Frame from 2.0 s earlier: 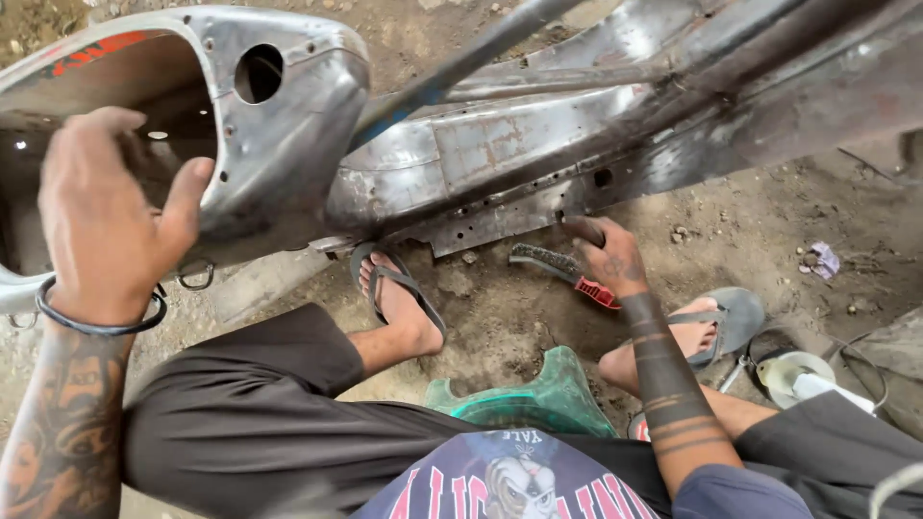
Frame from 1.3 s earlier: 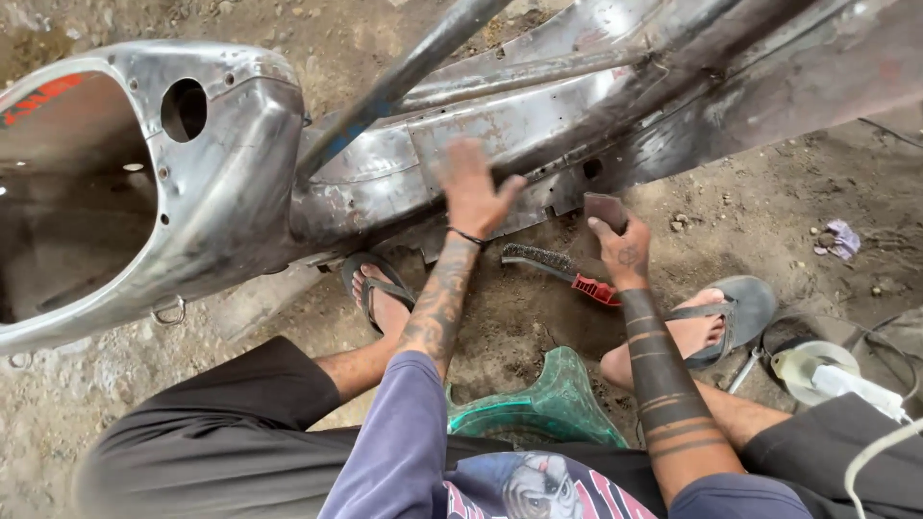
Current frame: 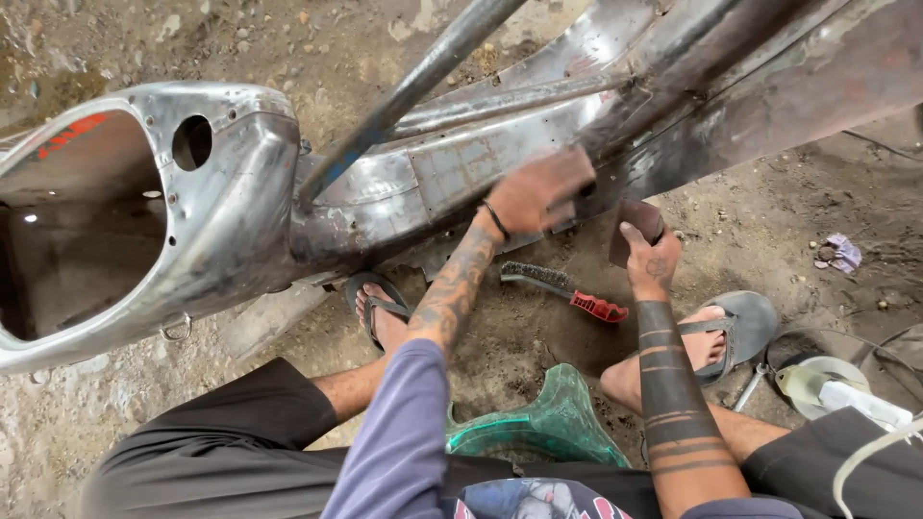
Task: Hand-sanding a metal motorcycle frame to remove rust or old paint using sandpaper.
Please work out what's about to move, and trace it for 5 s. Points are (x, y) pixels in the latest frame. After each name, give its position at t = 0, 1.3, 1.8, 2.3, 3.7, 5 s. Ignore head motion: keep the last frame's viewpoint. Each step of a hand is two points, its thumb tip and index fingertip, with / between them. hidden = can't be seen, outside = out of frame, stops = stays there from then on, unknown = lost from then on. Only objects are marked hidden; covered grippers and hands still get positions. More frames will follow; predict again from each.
folded reddish-brown sandpaper: (636, 231) hidden hidden (468, 192) hidden hidden
left hand: (566, 205)/(567, 161) (428, 195)/(418, 168) (415, 192)/(407, 166) (419, 190)/(413, 184) (437, 213)/(427, 207) (430, 212)/(422, 204)
right hand: (621, 224)/(635, 221) (472, 227)/(456, 205) (476, 177)/(473, 163) (487, 205)/(461, 174) (458, 202)/(466, 177) (434, 159)/(446, 142)

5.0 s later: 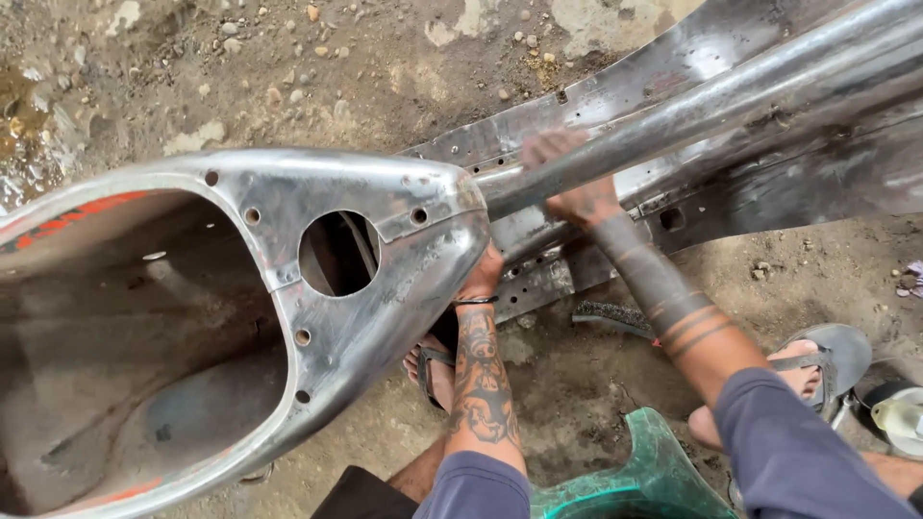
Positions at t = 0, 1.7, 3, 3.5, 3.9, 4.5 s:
right hand: (510, 189)/(521, 167) (509, 180)/(500, 163) (544, 225)/(558, 202) (553, 225)/(552, 199) (580, 197)/(595, 173) (589, 209)/(590, 184)

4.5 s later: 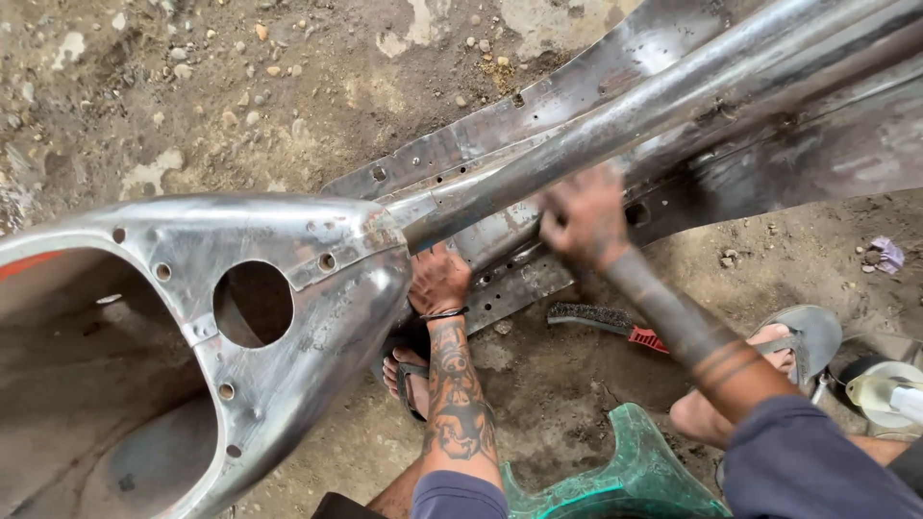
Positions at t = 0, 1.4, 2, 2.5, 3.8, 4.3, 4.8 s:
folded reddish-brown sandpaper: hidden hidden (553, 212) (565, 317) (773, 427) hidden outside
left hand: (444, 259)/(438, 243) (440, 257)/(433, 229) (444, 253)/(438, 244) (460, 259)/(453, 249) outside/(393, 508) (321, 457)/(268, 371) outside/(383, 458)
right hand: (552, 214)/(550, 190) (547, 211)/(549, 188) (539, 220)/(545, 191) (595, 297)/(573, 295) (783, 459)/(794, 379) unknown

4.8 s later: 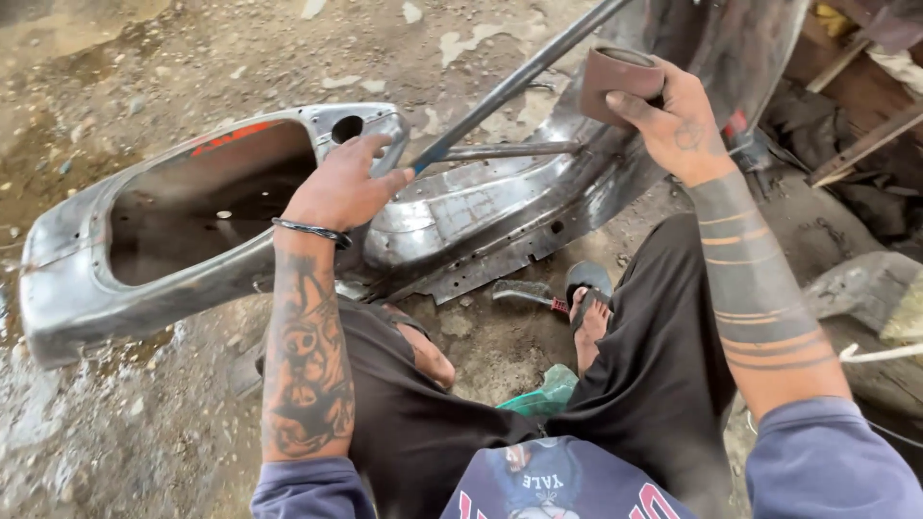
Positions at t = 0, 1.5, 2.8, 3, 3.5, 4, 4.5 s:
folded reddish-brown sandpaper: (620, 87) (552, 52) (579, 53) (564, 68) (555, 73) (565, 68) (570, 67)
left hand: (408, 171)/(388, 140) (534, 36)/(535, 19) (574, 50)/(560, 30) (568, 58)/(555, 36) (555, 56)/(555, 35) (558, 63)/(559, 54) (563, 84)/(561, 64)
right hand: (608, 97)/(603, 76) (591, 44)/(595, 38) (588, 45)/(586, 48) (578, 53)/(575, 60) (570, 61)/(573, 70) (561, 69)/(579, 74) (549, 63)/(572, 60)

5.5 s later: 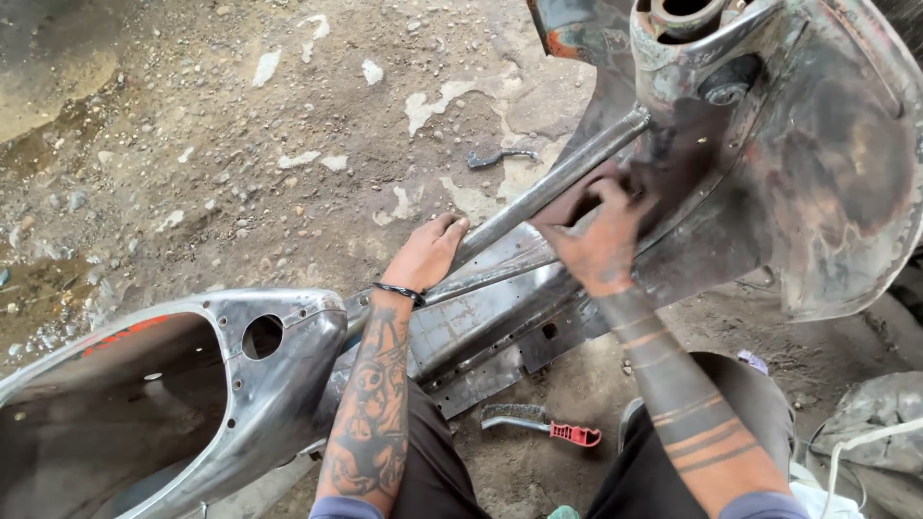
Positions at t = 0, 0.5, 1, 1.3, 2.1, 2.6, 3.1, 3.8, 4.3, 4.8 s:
folded reddish-brown sandpaper: (580, 202) (520, 238) (532, 237) (503, 252) (531, 231) (599, 177) (510, 243) (555, 211) (521, 235) (597, 177)
right hand: (529, 224)/(568, 207) (511, 251)/(519, 221) (522, 241)/(518, 223) (498, 257)/(499, 239) (515, 243)/(514, 227) (549, 205)/(581, 184) (496, 238)/(497, 244) (535, 217)/(544, 195) (509, 243)/(513, 226) (557, 204)/(580, 171)

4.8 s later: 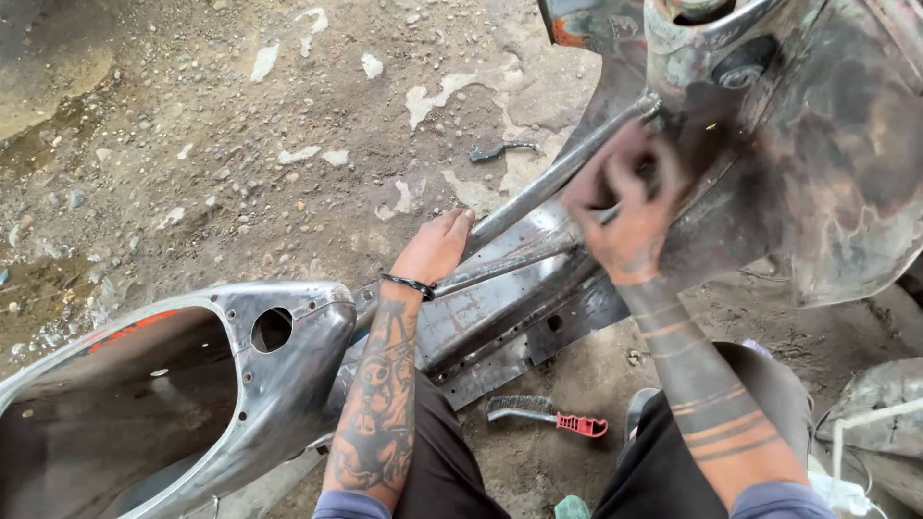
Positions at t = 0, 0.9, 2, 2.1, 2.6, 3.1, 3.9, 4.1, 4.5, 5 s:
folded reddish-brown sandpaper: (609, 167) (521, 238) (550, 218) (525, 229) (602, 173) (563, 201) (573, 192) (566, 197) (596, 177) (621, 176)
right hand: (568, 196)/(592, 162) (519, 241)/(521, 219) (535, 219)/(552, 227) (518, 241)/(523, 221) (565, 192)/(590, 182) (531, 218)/(559, 184) (526, 209)/(577, 177) (548, 198)/(567, 200) (550, 200)/(577, 176) (613, 174)/(641, 165)

